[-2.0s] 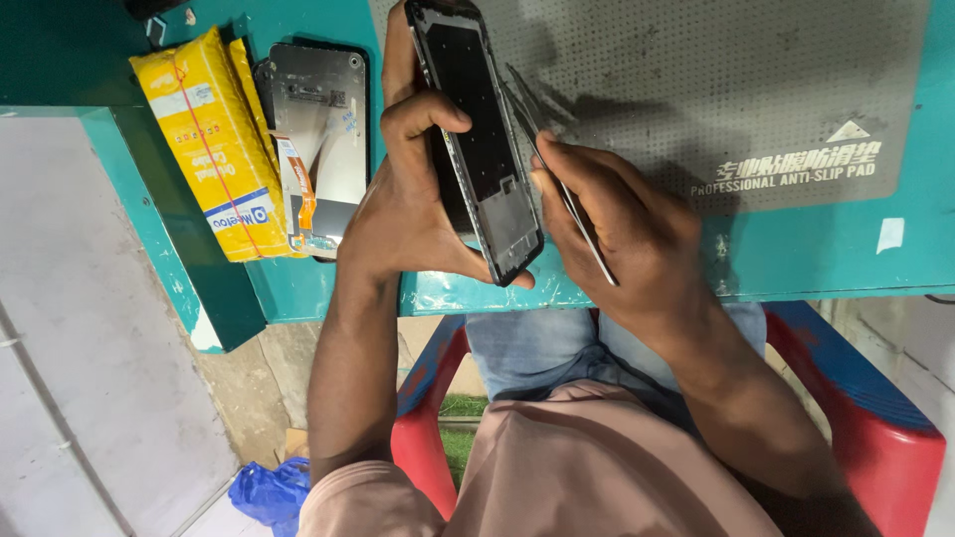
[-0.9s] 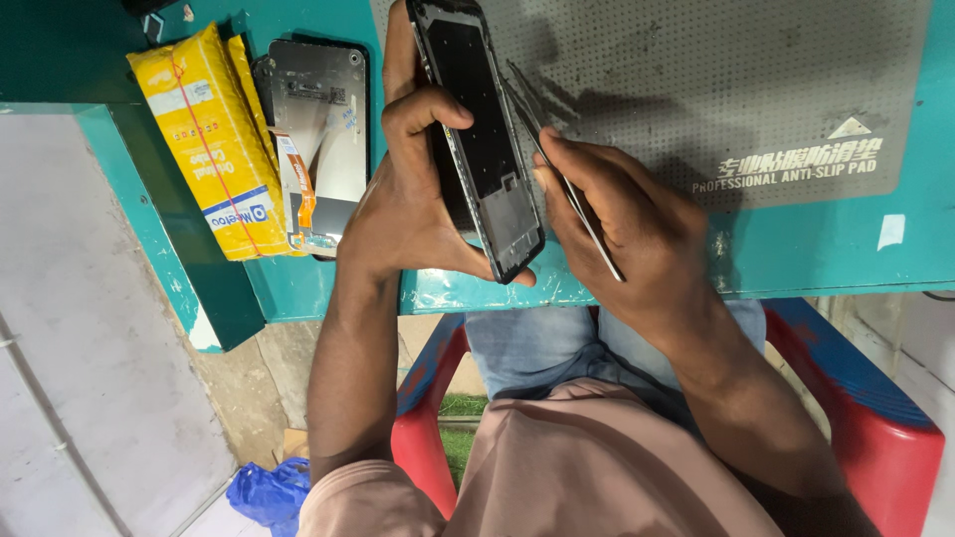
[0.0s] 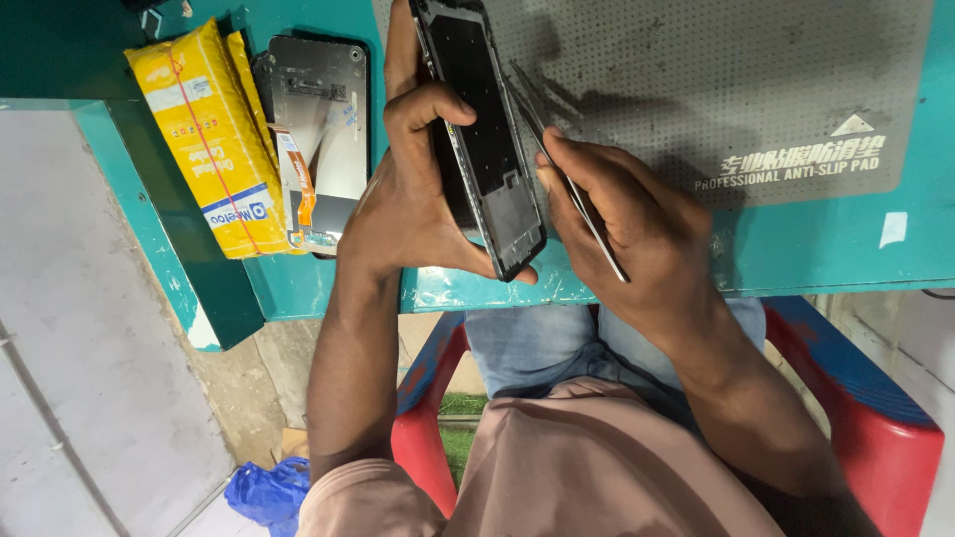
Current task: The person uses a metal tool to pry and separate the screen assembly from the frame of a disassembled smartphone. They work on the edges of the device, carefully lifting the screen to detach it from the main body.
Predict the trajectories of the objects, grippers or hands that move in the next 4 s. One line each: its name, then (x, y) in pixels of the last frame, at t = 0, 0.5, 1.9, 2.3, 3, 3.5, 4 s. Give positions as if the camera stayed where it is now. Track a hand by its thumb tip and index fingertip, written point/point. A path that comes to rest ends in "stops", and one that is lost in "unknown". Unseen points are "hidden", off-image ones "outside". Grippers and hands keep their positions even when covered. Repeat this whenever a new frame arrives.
black phone frame: (477, 130) (480, 129) (479, 104) (481, 116) (511, 147) stops
metal tweezers: (573, 189) (557, 144) (675, 17) (666, 0) (663, 1) outside outside
left hand: (535, 284)/(454, 104) (522, 276)/(442, 120) (534, 254)/(454, 60) (535, 251)/(447, 74) (560, 276)/(489, 118) (557, 284)/(473, 118) (558, 272)/(473, 107)
right hand: (543, 183)/(553, 136) (531, 137)/(537, 98) (701, 66)/outside (705, 70)/(666, 0) (650, 72)/(638, 39) (727, 51)/outside (747, 30)/outside

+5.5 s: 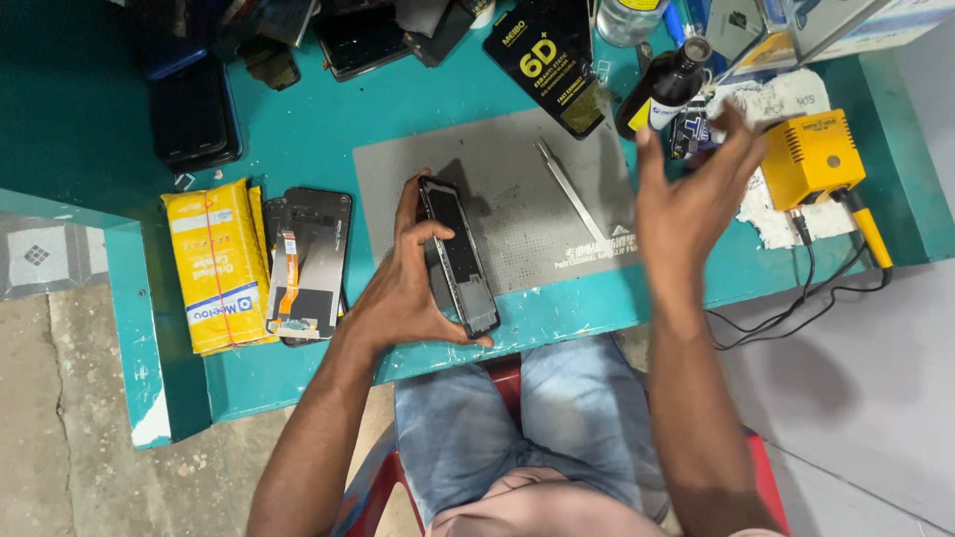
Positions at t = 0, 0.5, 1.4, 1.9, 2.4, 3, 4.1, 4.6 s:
dark bottle with yellow label: (662, 91) (697, 51) (644, 81) stops
blue and black glue tube: (691, 134) (691, 134) (691, 134) (710, 117) (695, 129) (702, 121) (682, 125) (682, 125)
right hand: (638, 137)/(714, 107) (668, 76)/(717, 51) (648, 115)/(715, 76) (674, 139)/(710, 117) (662, 159)/(691, 123) (662, 158)/(685, 131) (555, 256)/(578, 220) (581, 235)/(593, 217)

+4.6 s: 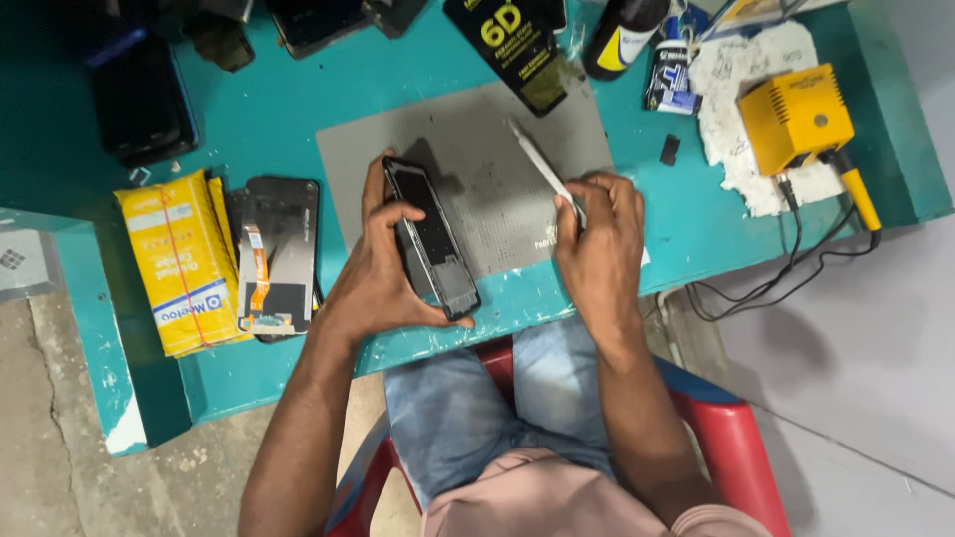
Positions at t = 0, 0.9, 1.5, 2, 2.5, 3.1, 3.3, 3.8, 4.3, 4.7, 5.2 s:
metal tweezers: (548, 173) (556, 183) (557, 184) (552, 210) (547, 217) (515, 262) (508, 265) (502, 264) (498, 264) (490, 250) (496, 257)
right hand: (562, 203)/(573, 183) (578, 198)/(586, 188) (573, 206)/(588, 187) (533, 220)/(533, 191) (511, 214)/(520, 185) (482, 250)/(478, 229) (473, 256)/(471, 231) (470, 256)/(468, 231) (463, 254)/(461, 225) (455, 252)/(459, 212) (460, 262)/(469, 221)

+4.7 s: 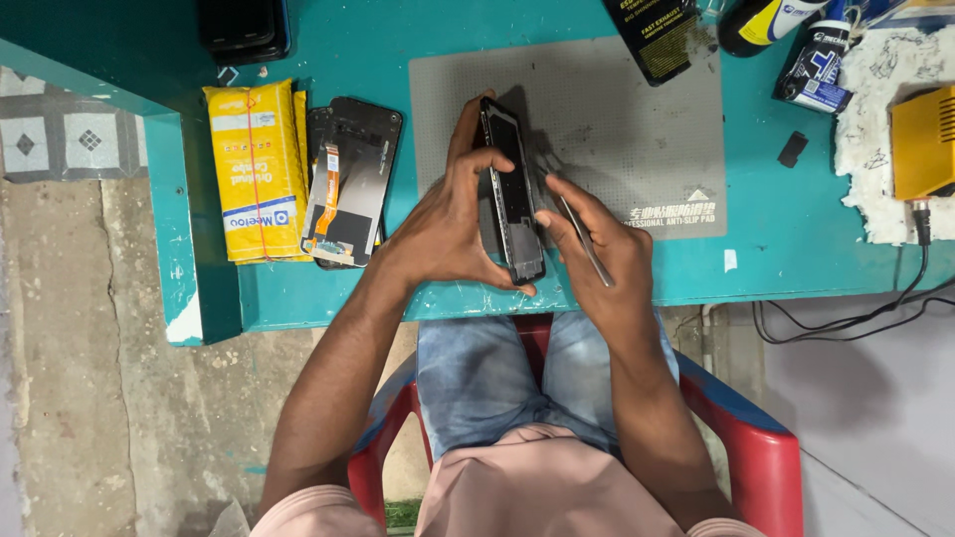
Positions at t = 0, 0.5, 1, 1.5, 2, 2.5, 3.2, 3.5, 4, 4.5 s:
black phone frame: (512, 191) (511, 191) (511, 192) (515, 189) (517, 186) (510, 187) (533, 194) (529, 196) (528, 219) (524, 220)
metal tweezers: (575, 222) (581, 232) (587, 233) (569, 210) (562, 206) (549, 207) (556, 220) (559, 226) (564, 212) (566, 204)
left hand: (526, 292)/(504, 157) (526, 294)/(504, 160) (528, 294)/(505, 160) (528, 296)/(511, 154) (530, 292)/(513, 152) (531, 271)/(517, 146) (561, 272)/(522, 139) (564, 281)/(512, 138) (559, 306)/(512, 168) (554, 316)/(532, 180)
right hand: (539, 218)/(554, 175) (544, 230)/(564, 188) (554, 233)/(566, 199) (557, 219)/(551, 177) (552, 227)/(549, 177) (544, 221)/(542, 185) (550, 249)/(550, 208) (554, 250)/(544, 210) (554, 252)/(546, 209) (557, 250)/(551, 196)

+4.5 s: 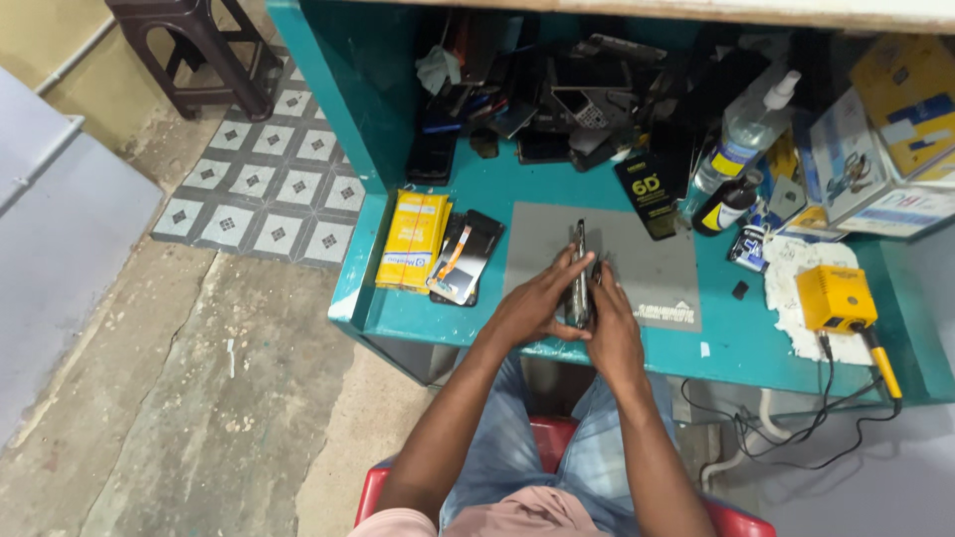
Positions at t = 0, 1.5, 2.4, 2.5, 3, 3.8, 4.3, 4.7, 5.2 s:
black phone frame: (579, 276) (576, 281) (590, 282) (591, 284) (588, 284) (580, 288) (579, 282) (576, 288) (567, 299)
metal tweezers: (600, 280) (606, 280) (623, 291) (624, 292) (610, 296) (640, 292) (613, 312) (619, 322) (602, 333)
left hand: (586, 346)/(588, 252) (585, 352)/(584, 263) (598, 353)/(597, 261) (598, 356)/(598, 265) (596, 359)/(597, 265) (581, 360)/(584, 248) (590, 353)/(585, 247) (585, 328)/(577, 259) (571, 325)/(548, 246)
right hand: (591, 310)/(592, 275) (617, 289)/(603, 264) (630, 294)/(617, 276) (630, 293)/(619, 276) (615, 297)/(610, 279) (624, 288)/(625, 279) (593, 306)/(594, 289) (592, 317)/(589, 293) (575, 319)/(575, 297)

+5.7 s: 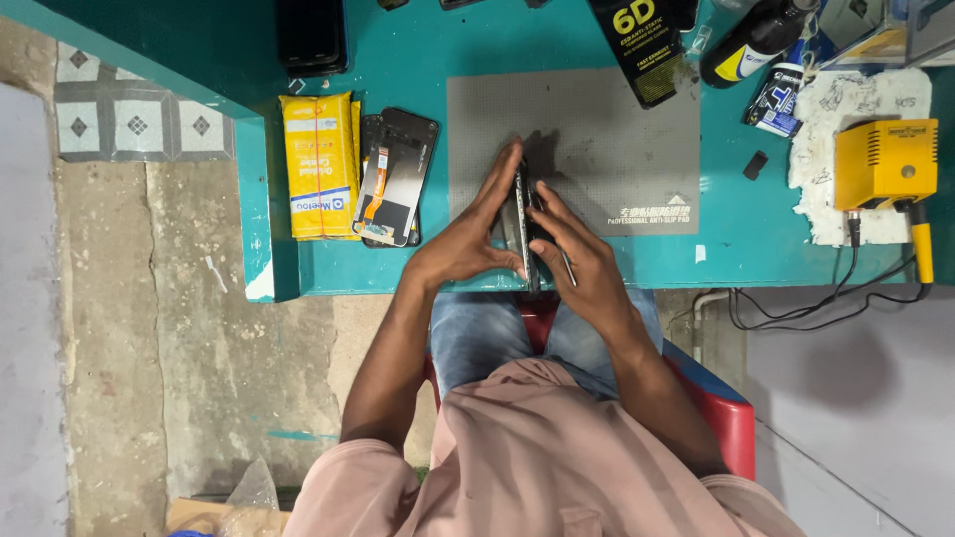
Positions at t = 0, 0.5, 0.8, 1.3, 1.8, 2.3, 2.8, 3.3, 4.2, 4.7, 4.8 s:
metal tweezers: (560, 251) (551, 244) (557, 237) (616, 174) (600, 123) (599, 126) (599, 125) (599, 123) stops
left hand: (526, 282)/(515, 149) (509, 307)/(507, 148) (525, 305)/(533, 175) (520, 292)/(525, 190) (520, 297)/(517, 181) (523, 296)/(513, 177) (518, 299)/(521, 182) (520, 302)/(518, 167) (522, 301)/(515, 156) stops
right hand: (530, 246)/(531, 211) (517, 255)/(525, 211) (520, 245)/(527, 201) (570, 176)/(579, 157) (561, 140)/(576, 119) (550, 143)/(577, 123) (549, 145)/(575, 124) (549, 142)/(577, 122) (546, 143)/(573, 119) (549, 144)/(573, 122) (545, 152)/(574, 130)

